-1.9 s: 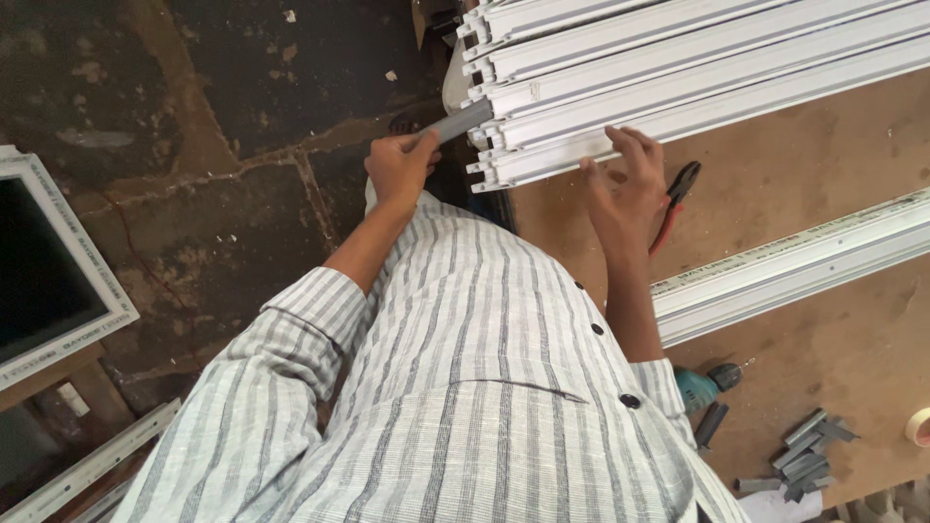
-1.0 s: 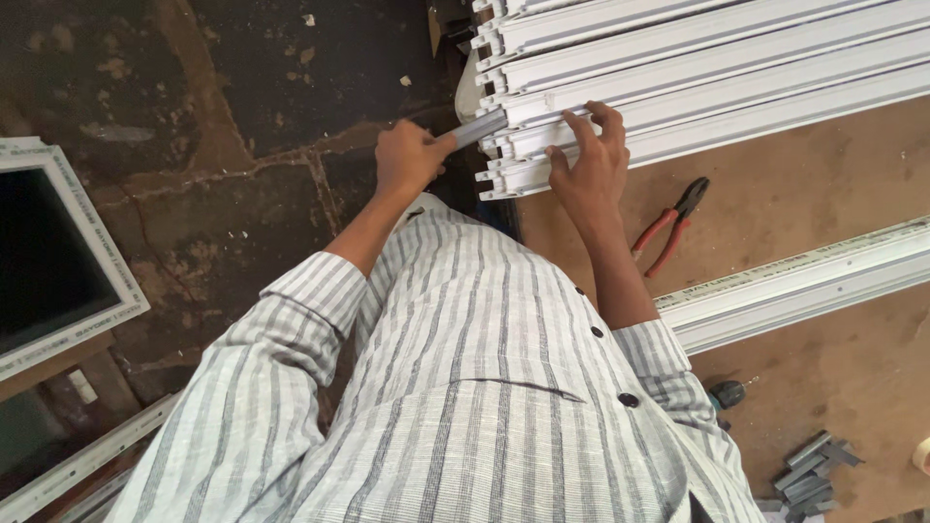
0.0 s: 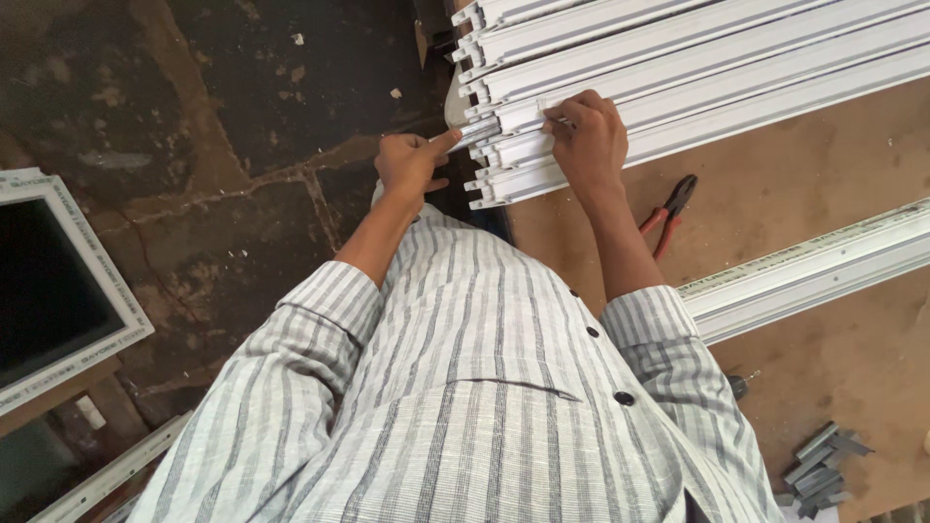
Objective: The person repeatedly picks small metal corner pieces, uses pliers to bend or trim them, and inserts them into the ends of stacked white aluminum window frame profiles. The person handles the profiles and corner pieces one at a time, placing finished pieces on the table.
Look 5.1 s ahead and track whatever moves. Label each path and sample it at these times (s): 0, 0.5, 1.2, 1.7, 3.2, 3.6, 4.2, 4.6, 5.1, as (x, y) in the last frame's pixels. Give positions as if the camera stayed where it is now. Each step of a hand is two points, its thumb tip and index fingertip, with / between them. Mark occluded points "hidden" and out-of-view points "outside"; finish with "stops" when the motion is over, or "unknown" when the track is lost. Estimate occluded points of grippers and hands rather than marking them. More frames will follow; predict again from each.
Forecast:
grey metal channel piece: hidden hidden hidden hidden (756, 499) (756, 499) (759, 492) (802, 471) (561, 312)
left hand: (464, 121)/(447, 153) (461, 121)/(444, 142) (480, 131)/(471, 128) (490, 124)/(462, 139) outside unknown
right hand: (538, 106)/(535, 96) (536, 103)/(535, 93) (531, 114)/(532, 107) (529, 117)/(527, 110) (644, 339)/(655, 346) (753, 458)/(770, 463) (749, 477)/(765, 505) (756, 484)/(776, 481) (586, 332)/(594, 304)

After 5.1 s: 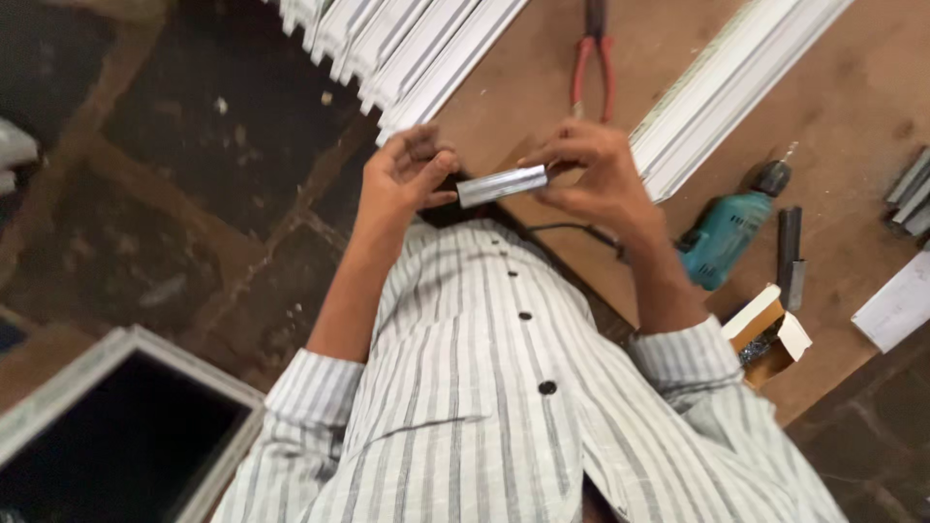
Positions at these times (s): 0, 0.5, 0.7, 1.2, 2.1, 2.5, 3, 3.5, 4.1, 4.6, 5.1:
grey metal channel piece: (501, 185) (481, 155) (486, 122) (447, 124) (431, 90) (468, 92) (516, 68) (605, 111) (597, 177) (585, 183) (594, 202)
red-handled pliers: (594, 46) (594, 46) (594, 46) (602, 32) (657, 102) (648, 127) (628, 182) (628, 187) (633, 221) (617, 225) (616, 224)
left hand: (452, 161)/(443, 128) (481, 177)/(480, 155) (478, 143)/(483, 138) (447, 137)/(436, 122) (439, 115)/(429, 89) (484, 105)/(460, 94) (511, 95)/(524, 34) (556, 85)/(592, 68) (570, 159)/(608, 137) (564, 171)/(587, 146) (581, 195)/(592, 170)
right hand: (536, 191)/(526, 158) (509, 158)/(500, 114) (518, 125)/(531, 44) (555, 71)/(617, 15) (683, 103)/(642, 90) (680, 132)/(640, 133) (662, 185)/(612, 187) (631, 218)/(619, 211) (621, 259)/(601, 240) (608, 267)/(595, 249) (602, 262)/(588, 236)

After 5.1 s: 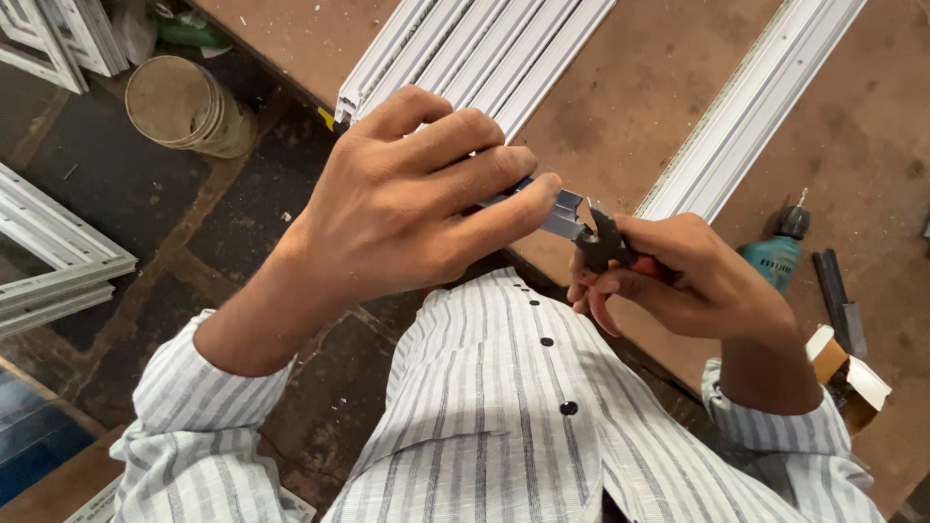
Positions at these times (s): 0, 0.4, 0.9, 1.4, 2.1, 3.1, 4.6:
grey metal channel piece: (555, 211) (558, 221) (557, 226) (561, 223) (576, 232) (556, 275) (411, 133)
red-handled pliers: (609, 256) (611, 260) (611, 262) (612, 269) (591, 296) (586, 311) (598, 115)
left hand: (544, 207)/(545, 183) (529, 202)/(531, 197) (533, 205)/(537, 202) (532, 205)/(535, 192) (534, 187)/(511, 212) (509, 203)/(488, 238) (411, 93)/(435, 100)
right hand: (595, 284)/(578, 262) (601, 280)/(585, 270) (607, 282)/(593, 273) (592, 307)/(587, 271) (572, 336)/(569, 318) (560, 338)/(575, 343) (580, 94)/(584, 93)

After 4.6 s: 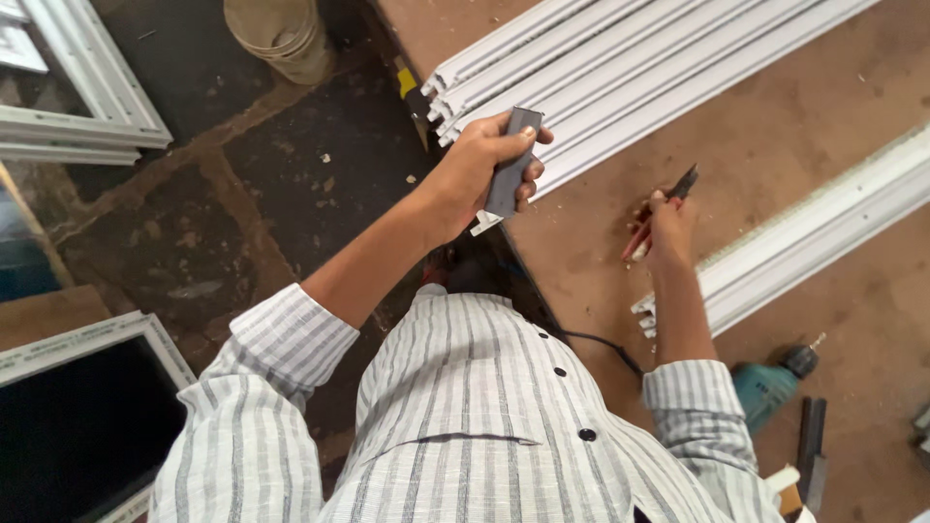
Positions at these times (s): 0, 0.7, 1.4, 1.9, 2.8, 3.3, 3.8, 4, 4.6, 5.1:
grey metal channel piece: (513, 161) (477, 145) (446, 187) (454, 172) (457, 175) (462, 199) (463, 197) (467, 192) (470, 193) (482, 182)
left hand: (531, 130)/(546, 143) (481, 117)/(507, 119) (459, 170)/(466, 176) (451, 151)/(457, 171) (458, 153)/(457, 179) (463, 176)/(460, 202) (462, 175)/(459, 202) (468, 170)/(460, 196) (445, 157)/(431, 163) (448, 127)/(436, 139)
right hand: (655, 182)/(659, 183) (666, 217)/(684, 206) (646, 267)/(686, 250) (649, 283)/(685, 269) (635, 289)/(651, 276) (627, 275)/(641, 264) (626, 281)/(639, 270) (623, 277)/(636, 266) (554, 181)/(557, 145) (505, 160)/(500, 133)

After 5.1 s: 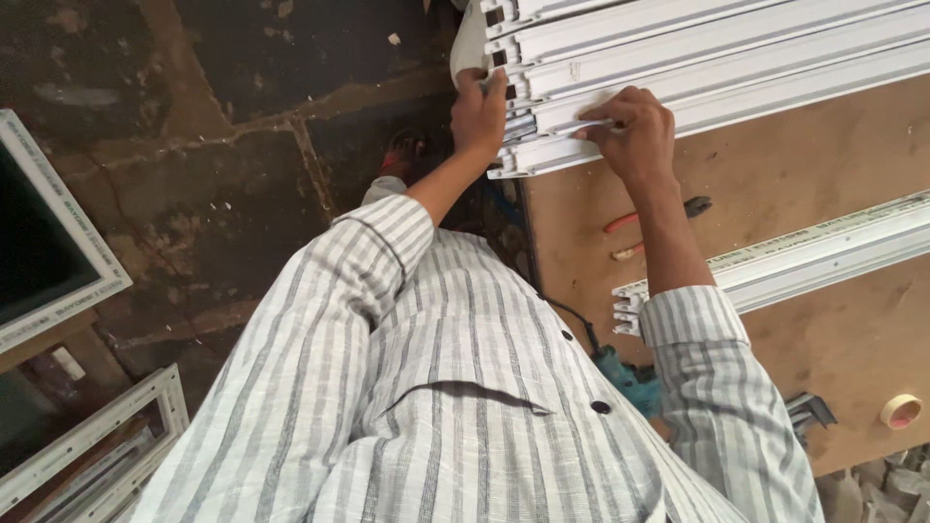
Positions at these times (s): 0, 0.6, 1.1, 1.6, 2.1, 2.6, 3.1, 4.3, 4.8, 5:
short grey metal channel piece: (684, 444) (684, 444) (684, 444) (684, 444) (684, 444) (684, 444) (675, 451) (713, 456) stops
left hand: (507, 49)/(482, 52) (508, 58)/(515, 55) (544, 118)/(532, 100) (539, 117)/(524, 104) (378, 145)/(374, 141) (411, 170)/(405, 164) (379, 169)/(373, 161) unknown
right hand: (562, 122)/(571, 92) (566, 120)/(577, 87) (566, 127)/(578, 97) (565, 134)/(577, 100) (740, 337)/(764, 337) (740, 441)/(751, 457) (658, 435)/(683, 429) (738, 445)/(758, 470) unknown

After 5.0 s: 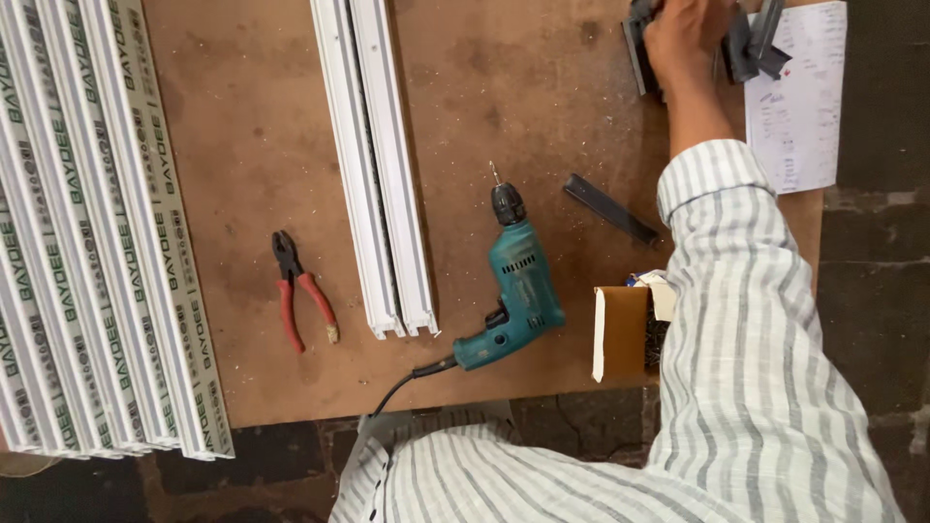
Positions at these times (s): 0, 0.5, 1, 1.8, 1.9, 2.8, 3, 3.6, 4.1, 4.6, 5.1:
red-handled pliers: (296, 280) (296, 280) (296, 280) (298, 267) (297, 274) (249, 415) outside outside outside outside outside
grey metal channel piece: hidden (506, 140) (253, 396) (120, 475) (99, 490) outside outside outside outside outside outside

